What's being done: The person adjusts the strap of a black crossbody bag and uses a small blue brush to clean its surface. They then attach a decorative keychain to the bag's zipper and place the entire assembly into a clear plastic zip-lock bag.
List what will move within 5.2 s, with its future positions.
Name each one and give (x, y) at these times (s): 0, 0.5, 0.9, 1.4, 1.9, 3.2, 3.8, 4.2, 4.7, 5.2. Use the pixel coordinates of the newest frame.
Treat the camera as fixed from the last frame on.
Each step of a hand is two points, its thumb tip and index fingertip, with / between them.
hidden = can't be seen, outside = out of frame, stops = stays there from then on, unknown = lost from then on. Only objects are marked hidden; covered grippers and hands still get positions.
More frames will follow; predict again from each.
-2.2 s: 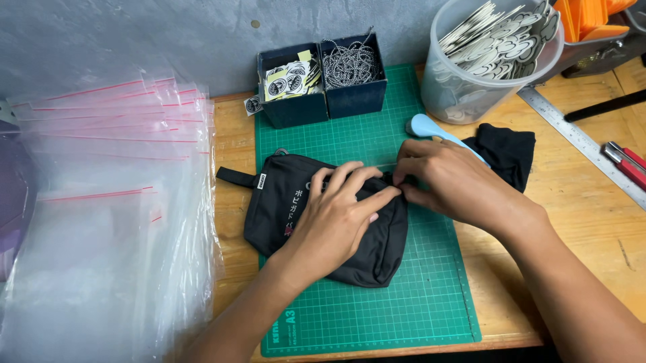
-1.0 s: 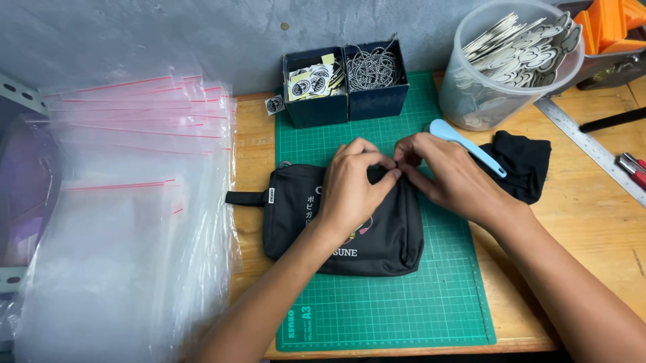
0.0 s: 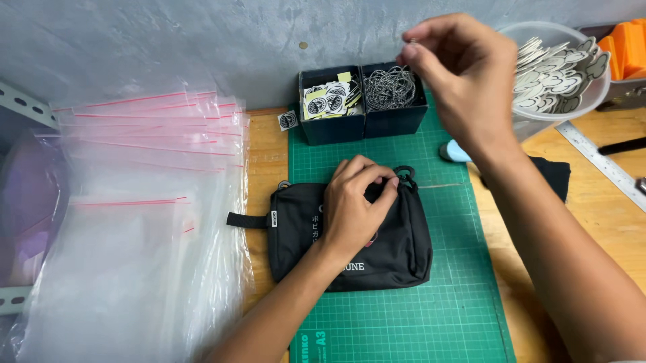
silver ball chain: (408, 54) (416, 170) (407, 184) (405, 185) (405, 183) (403, 180) (416, 187) (423, 183) (443, 182) (449, 184)
left hand: (393, 179)/(394, 179) (396, 182)/(395, 182) (397, 184)/(397, 185) (398, 185)/(395, 184) (399, 187)/(397, 191) (390, 173)/(383, 169) (418, 193)/(413, 199) (423, 191)/(421, 188) (438, 186)/(438, 185) (442, 190)/(441, 189)
right hand: (404, 45)/(408, 39) (421, 177)/(419, 172) (412, 188)/(419, 193) (410, 188)/(416, 190) (411, 190)/(415, 189) (423, 182)/(418, 177) (415, 188)/(409, 185) (434, 184)/(427, 178) (574, 94)/(580, 80) (599, 84)/(615, 59)

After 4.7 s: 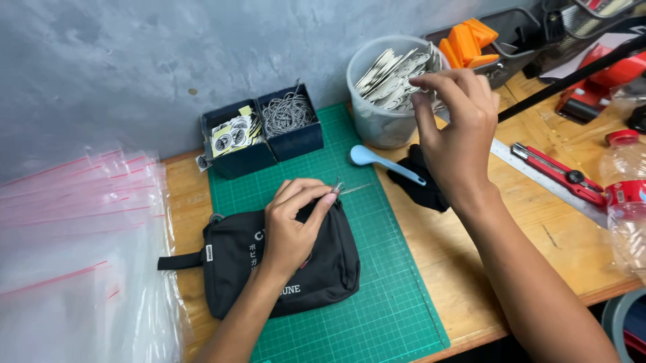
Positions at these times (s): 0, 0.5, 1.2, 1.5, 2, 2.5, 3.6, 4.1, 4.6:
silver ball chain: (338, 189) (343, 189) (321, 179) (318, 181) (323, 182) (328, 184) (328, 203) (307, 208) (310, 210)
skull and crossbones tag: hidden (442, 50) (370, 177) (356, 186) (369, 191) (365, 201) (324, 200) (283, 184) (295, 184)
left hand: (334, 194)/(336, 192) (338, 196)/(339, 196) (310, 186)/(313, 184) (309, 187)/(312, 185) (309, 187)/(312, 186) (307, 187)/(308, 185) (323, 208)/(316, 215) (289, 179)/(291, 196) (302, 184)/(297, 206)
right hand: (416, 93)/(412, 82) (433, 81)/(436, 60) (361, 161)/(356, 154) (359, 176)/(370, 173) (356, 162)/(350, 155) (346, 181)/(344, 176) (350, 183)/(326, 185) (335, 186)/(332, 182) (330, 187)/(330, 151)

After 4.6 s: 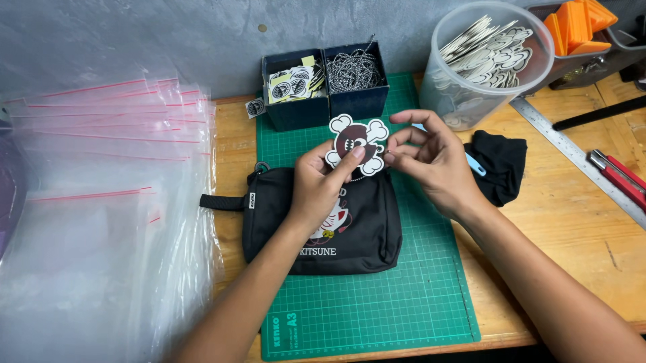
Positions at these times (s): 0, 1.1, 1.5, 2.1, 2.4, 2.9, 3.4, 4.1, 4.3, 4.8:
silver ball chain: (363, 176) (364, 178) (365, 179) (362, 177) (364, 174) (376, 166) (375, 159) (372, 148) (384, 162) (377, 165)
skull and crossbones tag: (356, 145) (361, 148) (362, 150) (360, 147) (372, 141) (386, 130) (382, 133) (368, 146) (385, 159) (399, 171)
left hand: (365, 147)/(353, 169) (368, 151)/(357, 174) (369, 153)/(356, 177) (367, 149)/(359, 171) (351, 149)/(362, 156) (355, 151)/(369, 146) (357, 150)/(372, 151) (350, 148)/(366, 156) (345, 147)/(360, 153) (360, 153)/(371, 144)
right hand: (388, 158)/(395, 119) (386, 156)/(387, 110) (386, 158)/(386, 110) (386, 151)/(387, 121) (392, 145)/(401, 120) (403, 134)/(409, 131) (397, 142)/(398, 145) (383, 147)/(389, 144) (395, 139)/(398, 136) (397, 161)/(398, 151)

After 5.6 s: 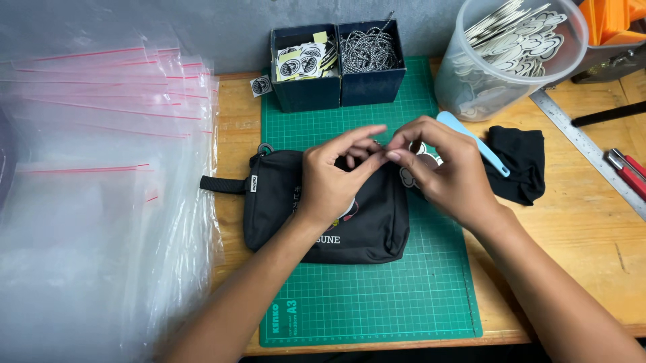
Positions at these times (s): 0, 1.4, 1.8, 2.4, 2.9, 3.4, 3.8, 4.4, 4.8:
silver ball chain: (387, 150) (371, 133) (378, 134) (390, 153) (397, 145) (396, 151) (394, 153) (392, 154) (380, 160)
skull and crossbones tag: (419, 166) (402, 168) (377, 188) (376, 189) (373, 186) (376, 185) (375, 187) (385, 188) (376, 187)
left hand: (387, 154)/(384, 128) (379, 135)/(391, 137) (385, 141)/(391, 142) (392, 162)/(394, 162) (391, 150)/(396, 156) (393, 155)/(398, 159) (389, 153)/(398, 157) (387, 150)/(394, 144) (376, 161)/(373, 163)
right hand: (388, 153)/(392, 148) (401, 156)/(388, 134) (399, 184)/(392, 164) (392, 150)/(387, 146) (404, 145)/(395, 124) (401, 149)/(399, 145) (401, 146)/(399, 148) (394, 152)/(396, 150) (384, 162)/(387, 159)

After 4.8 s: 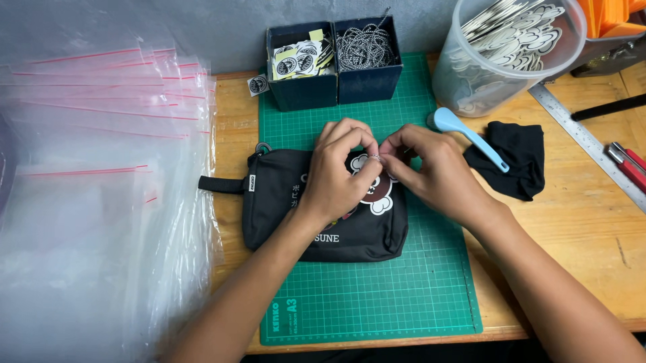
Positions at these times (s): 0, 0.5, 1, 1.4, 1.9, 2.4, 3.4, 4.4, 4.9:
black printed zip pouch: (325, 206) (325, 206) (325, 206) (325, 206) (325, 206) (325, 206) (325, 206) (326, 206) (335, 195)
silver ball chain: (378, 157) (386, 146) (391, 144) (391, 143) (384, 149) (381, 144) (387, 143) (390, 152) (387, 149)
skull and crossbones tag: (373, 185) (379, 178) (383, 176) (380, 171) (376, 175) (377, 176) (384, 177) (389, 178) (397, 183)
left hand: (373, 159)/(371, 160) (383, 144)/(384, 138) (385, 150)/(388, 141) (381, 161)/(392, 149) (375, 152)/(375, 154) (376, 144)/(378, 142) (381, 147)/(382, 138) (335, 181)/(335, 149) (319, 128)/(325, 129)
right hand: (381, 159)/(385, 156) (389, 152)/(395, 149) (394, 142)/(389, 148) (389, 145)/(387, 141) (386, 149)/(384, 150) (386, 143)/(384, 139) (387, 145)/(389, 142) (405, 158)/(400, 148) (403, 160)/(396, 152)

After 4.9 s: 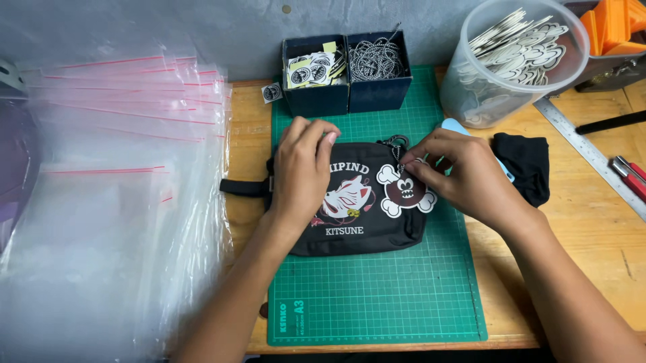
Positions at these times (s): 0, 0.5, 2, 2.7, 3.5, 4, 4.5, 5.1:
black printed zip pouch: (346, 200) (360, 187) (374, 188) stops
silver ball chain: (397, 156) hidden hidden hidden (417, 150) stops
clear zip-lock bag: (87, 258) (87, 258) (87, 258) (87, 258) (87, 258) (76, 265) (251, 167) (265, 166)
left hand: (331, 135)/(337, 136) (327, 139)/(319, 145) (312, 147)/(315, 137) (301, 206)/(303, 136) (263, 160)/(254, 167) (154, 208)/(152, 203) (264, 206)/(270, 208) (282, 144)/(274, 149)
right hand: (411, 167)/(405, 160) (373, 187)/(365, 141) (399, 172)/(387, 139) (400, 173)/(389, 139) (319, 183)/(326, 177) (251, 210)/(250, 206) (315, 159)/(312, 163) (304, 162)/(300, 164)

